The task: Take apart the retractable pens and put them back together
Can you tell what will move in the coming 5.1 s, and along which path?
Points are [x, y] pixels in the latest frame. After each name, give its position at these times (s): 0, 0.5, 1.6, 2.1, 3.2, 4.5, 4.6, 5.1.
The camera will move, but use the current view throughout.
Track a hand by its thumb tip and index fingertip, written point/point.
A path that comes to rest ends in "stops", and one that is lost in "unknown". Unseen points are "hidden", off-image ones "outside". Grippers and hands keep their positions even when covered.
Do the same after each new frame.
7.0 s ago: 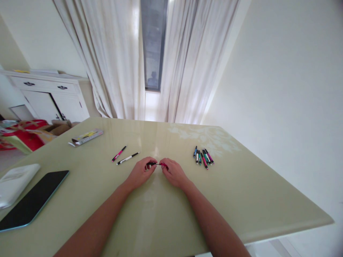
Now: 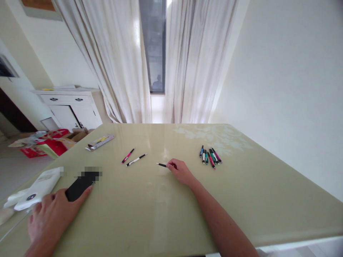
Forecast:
black smartphone: [79, 188] [77, 190] [76, 194] stops
pink retractable pen: [169, 166] [169, 166] [172, 169] [173, 171] [174, 167] [178, 165] [178, 165] [184, 161]
black pen grip section: [162, 165] [163, 165] [153, 169] hidden [147, 168] [156, 160] [164, 160] [169, 158]
thin pen ink refill: hidden hidden [163, 170] [164, 171] [163, 168] [168, 165] [169, 164] [173, 163]
left hand: [85, 192]/[65, 190] [103, 178]/[95, 177] [161, 170]/[161, 171] [159, 171]/[162, 172] [158, 167]/[159, 167] [163, 160]/[163, 161] [168, 159]/[169, 161] [171, 158]/[171, 161]
right hand: [168, 165]/[168, 168] [167, 165]/[167, 167] [167, 170]/[169, 172] [167, 170]/[167, 173] [166, 170]/[166, 169] [174, 166]/[173, 169] [173, 165]/[173, 168] [182, 163]/[183, 163]

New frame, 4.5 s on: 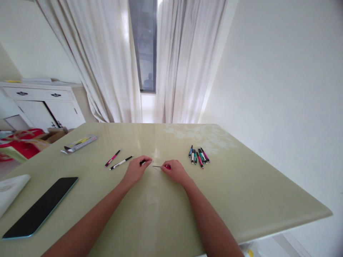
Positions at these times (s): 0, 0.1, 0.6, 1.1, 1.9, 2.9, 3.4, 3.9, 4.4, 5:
pink retractable pen: [167, 166] [167, 166] [174, 161] [174, 161] [176, 159] [176, 160] [174, 160] [166, 163] [168, 163] hidden
black pen grip section: [143, 162] [151, 161] [157, 159] [156, 161] hidden [160, 161] stops
thin pen ink refill: [156, 166] [158, 165] [162, 164] [163, 162] [163, 165] stops
left hand: [151, 161]/[152, 162] [156, 160]/[157, 162] [160, 159]/[160, 161] [159, 161]/[160, 162] [155, 161]/[161, 154] [153, 162]/[162, 158] [156, 157]/[160, 156] [160, 162]/[164, 160] [163, 166]/[166, 167] [163, 166]/[165, 167]
right hand: [162, 167]/[162, 170] [161, 166]/[162, 169] [171, 163]/[172, 163] [174, 162]/[172, 160] [175, 161]/[174, 159] [175, 161]/[174, 160] [172, 159]/[171, 160] [163, 165]/[162, 165] [166, 164]/[166, 165] [168, 165]/[167, 166]

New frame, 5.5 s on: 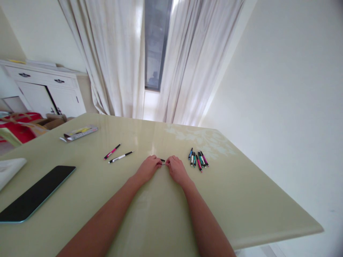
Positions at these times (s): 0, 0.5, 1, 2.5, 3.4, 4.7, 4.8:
thin pen ink refill: [165, 164] [166, 162] [166, 162] [164, 159] [163, 161] [162, 158] [162, 158]
left hand: [160, 164]/[161, 166] [157, 159]/[158, 162] [158, 157]/[158, 160] [156, 156]/[162, 156] [159, 160]/[163, 161] [159, 159]/[162, 159] [159, 159]/[162, 159]
right hand: [168, 163]/[166, 164] [170, 160]/[168, 162] [169, 161]/[168, 163] [170, 160]/[169, 161] [165, 160]/[166, 162] [176, 158]/[179, 160] [175, 162]/[178, 162]

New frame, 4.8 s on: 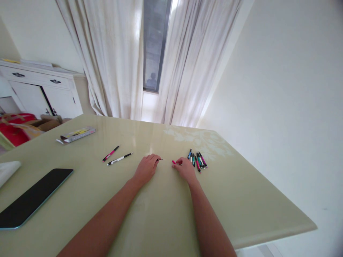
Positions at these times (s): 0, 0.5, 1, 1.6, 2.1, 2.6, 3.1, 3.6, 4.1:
pink retractable pen: [176, 163] [167, 162] [167, 163] [165, 164] [164, 163] [164, 163] [166, 162] [167, 161] [167, 159]
right hand: [174, 163]/[177, 164] [168, 163]/[169, 163] [165, 164]/[166, 164] [166, 164]/[166, 164] [165, 163]/[165, 164] [165, 160]/[165, 164] [167, 158]/[167, 163] [169, 157]/[169, 162] [170, 156]/[169, 161]

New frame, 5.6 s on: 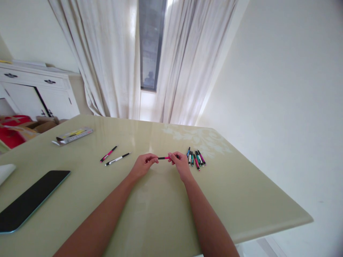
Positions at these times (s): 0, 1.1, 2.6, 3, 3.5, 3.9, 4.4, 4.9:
pink retractable pen: [167, 158] [167, 157] [188, 148] [199, 157] [196, 158] [196, 158] hidden hidden
black pen grip section: [161, 158] [161, 158] [180, 145] hidden hidden hidden hidden hidden
pink retractable pen: [109, 153] [109, 153] [109, 153] [112, 151] [112, 154] [116, 155] [139, 166] [142, 166]
white retractable pen: [117, 159] [117, 159] [117, 159] [120, 158] [110, 156] [114, 156] [139, 165] [141, 164]
left hand: [158, 159]/[158, 161] [158, 157]/[159, 163] [148, 151]/[148, 148] [119, 157]/[119, 158] [112, 156]/[113, 156] [117, 156]/[120, 155] [140, 166]/[142, 165] [140, 165]/[142, 163]
right hand: [169, 153]/[169, 158] [169, 151]/[169, 156] [188, 148]/[184, 148] [196, 155]/[195, 154] [163, 162]/[162, 159] [162, 161]/[161, 160] [152, 164]/[150, 161] [153, 164]/[151, 163]

